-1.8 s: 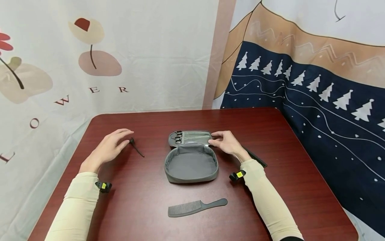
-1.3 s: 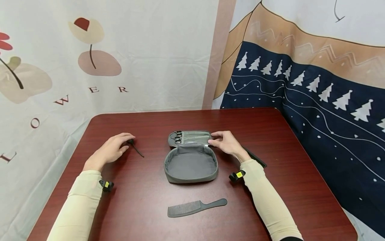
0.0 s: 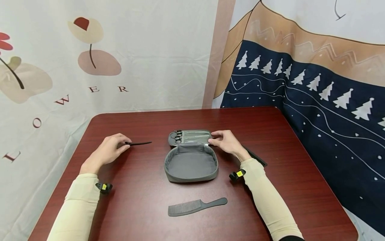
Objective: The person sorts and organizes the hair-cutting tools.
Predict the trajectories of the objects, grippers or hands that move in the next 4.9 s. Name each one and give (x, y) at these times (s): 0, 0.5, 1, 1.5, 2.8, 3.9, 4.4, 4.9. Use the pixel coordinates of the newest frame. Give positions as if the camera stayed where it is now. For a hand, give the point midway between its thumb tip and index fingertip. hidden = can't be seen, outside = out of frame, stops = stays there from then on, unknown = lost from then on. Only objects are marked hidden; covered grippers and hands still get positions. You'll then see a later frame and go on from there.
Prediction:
black hair sectioning clip: (138, 144) (149, 134) (164, 127) (180, 127) (192, 131) (192, 135) stops
left hand: (124, 145) (135, 136) (148, 129) (163, 128) (174, 131) (177, 136) stops
right hand: (204, 138) (204, 138) (204, 138) (204, 138) (208, 129) (194, 135) stops

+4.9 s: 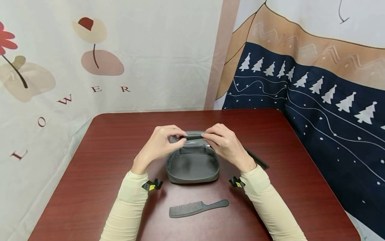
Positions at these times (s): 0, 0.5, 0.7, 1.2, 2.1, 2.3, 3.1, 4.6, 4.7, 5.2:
left hand: (180, 140) (184, 136) (184, 133) (184, 130) (184, 131) (184, 132) (185, 140) (184, 142) (184, 142) (177, 138)

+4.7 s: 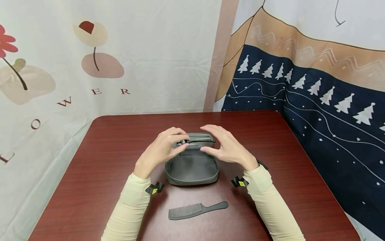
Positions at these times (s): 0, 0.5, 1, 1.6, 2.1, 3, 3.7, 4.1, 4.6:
black hair sectioning clip: (199, 141) (193, 137) (186, 133) (186, 140) (188, 150) (190, 155) (193, 157) (195, 158) (196, 159)
left hand: (183, 144) (177, 140) (169, 137) (168, 143) (172, 153) (176, 156) (179, 159) (180, 162) (179, 163)
right hand: (196, 139) (197, 139) (201, 137) (206, 142) (206, 150) (207, 154) stops

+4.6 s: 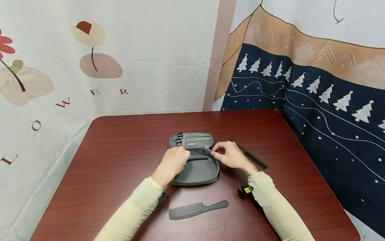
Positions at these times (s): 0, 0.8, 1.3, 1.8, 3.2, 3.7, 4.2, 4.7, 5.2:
left hand: (178, 162) (178, 160) (178, 161) (180, 161) (185, 181) (191, 206) (187, 214) stops

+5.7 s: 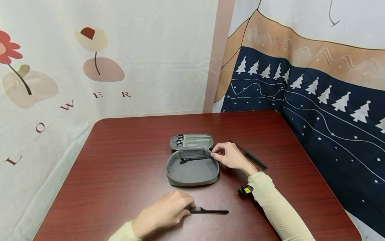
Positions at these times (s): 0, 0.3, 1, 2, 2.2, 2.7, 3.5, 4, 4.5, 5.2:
black comb with rounded handle: (198, 211) (201, 210) (203, 176) (198, 133) (200, 131) (203, 133) (204, 137) (205, 137) (206, 136) (208, 135)
left hand: (184, 213) (187, 213) (188, 181) (191, 141) (194, 141) (196, 142) (197, 145) (197, 146) (198, 144) (192, 132)
right hand: (206, 156) (206, 156) (206, 154) (211, 123) (213, 121) (210, 125) (203, 133) (203, 134) (205, 132) (207, 131)

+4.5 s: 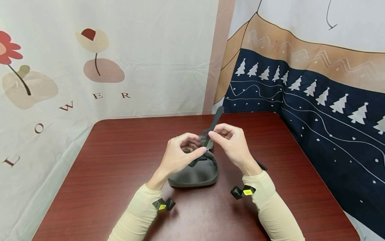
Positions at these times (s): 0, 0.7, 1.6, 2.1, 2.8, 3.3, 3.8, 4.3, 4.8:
black comb with rounded handle: (206, 137) (208, 136) (211, 137) (212, 143) (215, 148) (215, 152) (215, 158) stops
left hand: (198, 145) (193, 133) (176, 125) (178, 127) (191, 137) (193, 141) (195, 146) stops
right hand: (205, 133) (207, 132) (208, 134) (206, 140) (207, 145) (207, 149) (206, 154) stops

